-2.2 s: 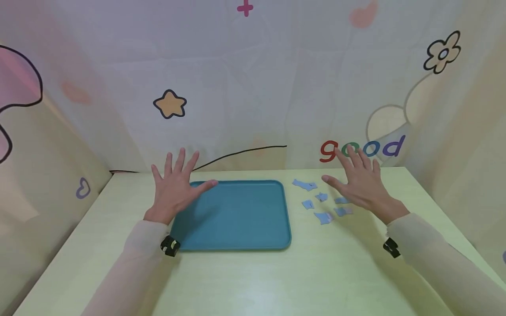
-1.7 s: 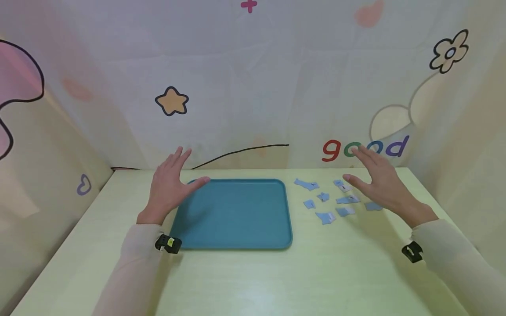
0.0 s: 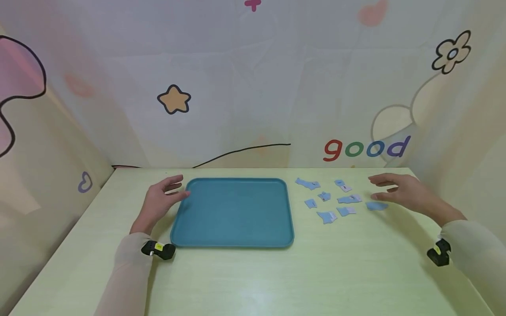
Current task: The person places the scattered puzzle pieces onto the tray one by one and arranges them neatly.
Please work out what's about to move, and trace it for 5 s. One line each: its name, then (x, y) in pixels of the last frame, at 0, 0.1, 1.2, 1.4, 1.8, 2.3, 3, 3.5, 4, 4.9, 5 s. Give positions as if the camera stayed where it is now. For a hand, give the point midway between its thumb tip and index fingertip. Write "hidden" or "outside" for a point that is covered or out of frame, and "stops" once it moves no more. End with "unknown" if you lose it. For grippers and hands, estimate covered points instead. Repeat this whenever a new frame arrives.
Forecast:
light blue oblong puzzle piece: (376, 206) (376, 206) (374, 206) (375, 205) (373, 205) (372, 204) (365, 193) (345, 186) (321, 183) (283, 180) (279, 179)
right hand: (364, 186) (364, 187) (369, 201) (371, 202) (370, 203) (371, 203) (363, 192) (344, 187) (322, 184) (287, 181) (284, 181)

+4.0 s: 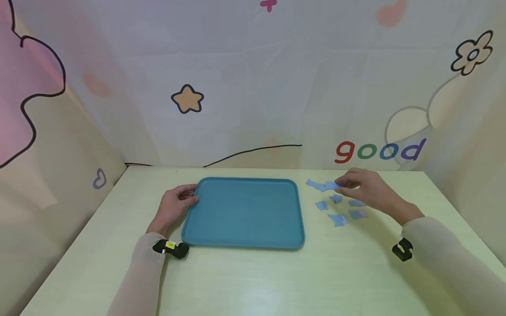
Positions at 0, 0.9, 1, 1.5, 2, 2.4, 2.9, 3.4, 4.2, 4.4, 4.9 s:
light blue oblong puzzle piece: (333, 185) (295, 181) (290, 180) (271, 177) (259, 175) (249, 176) (237, 179) (225, 183) (215, 188) stops
right hand: (333, 186) (298, 182) (294, 182) (276, 177) (264, 176) (255, 176) (243, 179) (233, 182) (223, 186) stops

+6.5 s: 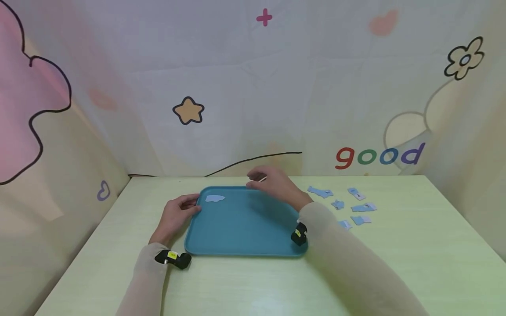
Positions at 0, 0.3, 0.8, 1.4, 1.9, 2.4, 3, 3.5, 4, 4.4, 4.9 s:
long jagged light blue puzzle piece: (320, 192) (320, 192) (320, 192) (320, 192) (320, 192) (320, 192) (319, 192) (318, 192) (319, 189) (318, 188) (312, 184)
right hand: (250, 180) (266, 178) (295, 176) (316, 178) (319, 182) (320, 187) (320, 192) (321, 193) (320, 190) (319, 189) (314, 185)

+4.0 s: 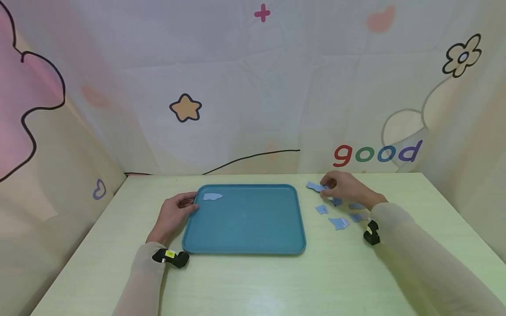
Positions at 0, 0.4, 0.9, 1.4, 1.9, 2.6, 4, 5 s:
long jagged light blue puzzle piece: (317, 187) (316, 186) (310, 183) (297, 180) (280, 181) (254, 185) (238, 197) (239, 197)
right hand: (318, 188) (317, 186) (312, 183) (299, 181) (283, 181) (259, 185) (244, 195) (247, 191)

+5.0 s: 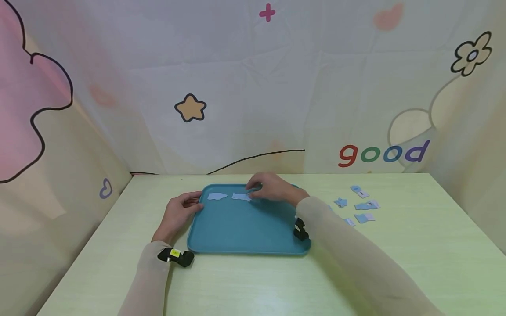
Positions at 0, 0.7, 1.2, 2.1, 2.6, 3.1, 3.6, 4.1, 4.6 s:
right hand: (251, 191) (268, 184) (284, 183) (312, 181) (327, 182) (337, 183) (340, 187) (338, 193) (338, 198)

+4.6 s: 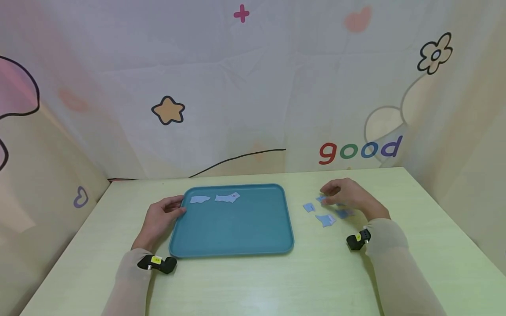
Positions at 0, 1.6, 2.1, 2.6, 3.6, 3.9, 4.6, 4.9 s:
small star-shaped light blue puzzle piece: (322, 199) (322, 197) (322, 198) (320, 194) (300, 184) (287, 185) (261, 188) (257, 190)
right hand: (319, 195) (318, 196) (318, 196) (317, 192) (299, 183) (287, 185) (262, 187) (258, 188)

